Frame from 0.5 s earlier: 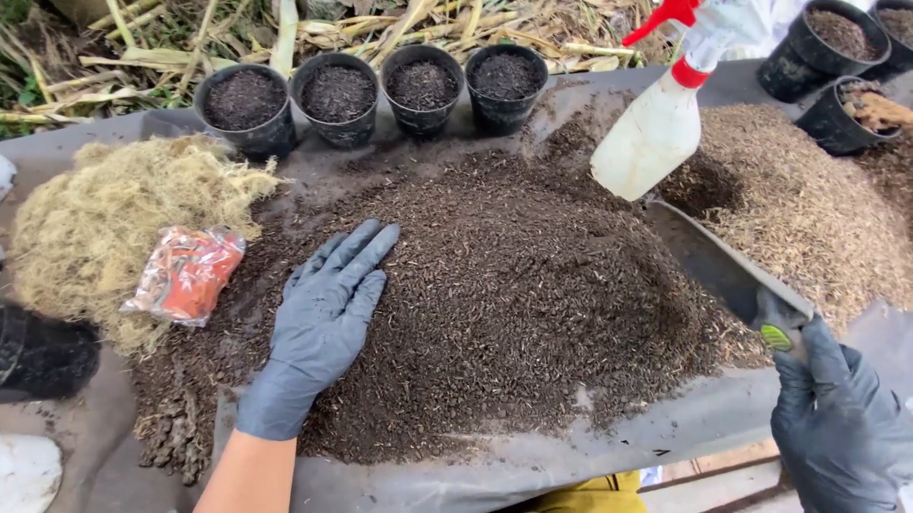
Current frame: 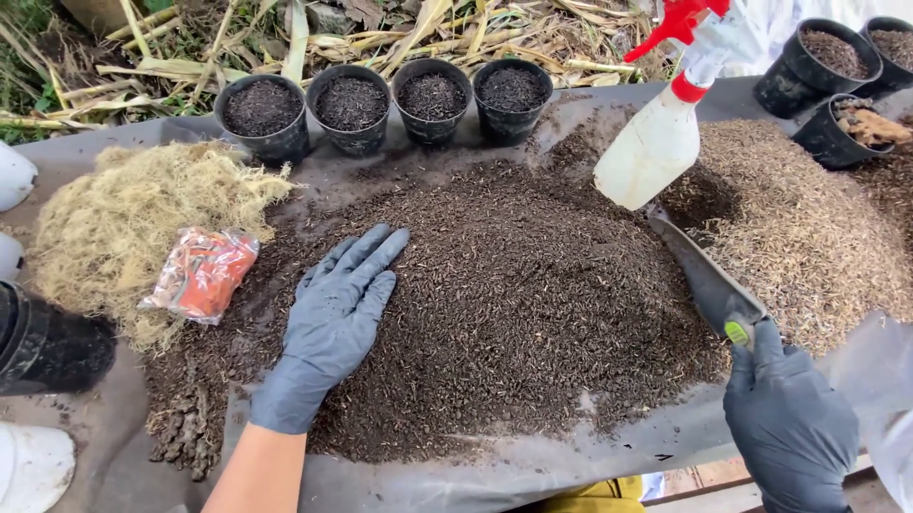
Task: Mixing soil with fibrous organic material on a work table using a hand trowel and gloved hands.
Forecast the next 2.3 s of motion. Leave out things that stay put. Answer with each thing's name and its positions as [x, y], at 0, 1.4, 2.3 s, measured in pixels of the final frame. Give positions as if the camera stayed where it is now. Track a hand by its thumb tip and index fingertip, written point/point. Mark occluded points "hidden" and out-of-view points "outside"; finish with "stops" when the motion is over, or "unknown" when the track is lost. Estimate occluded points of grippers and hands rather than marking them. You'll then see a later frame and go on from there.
metal hand trowel with green-accented handle: [716, 292] [594, 202] [501, 188]
left hand: [389, 277]/[400, 234] [356, 258]/[383, 233] [363, 251]/[349, 220]
right hand: [739, 348]/[760, 348] [630, 240]/[639, 215] [548, 207]/[544, 180]

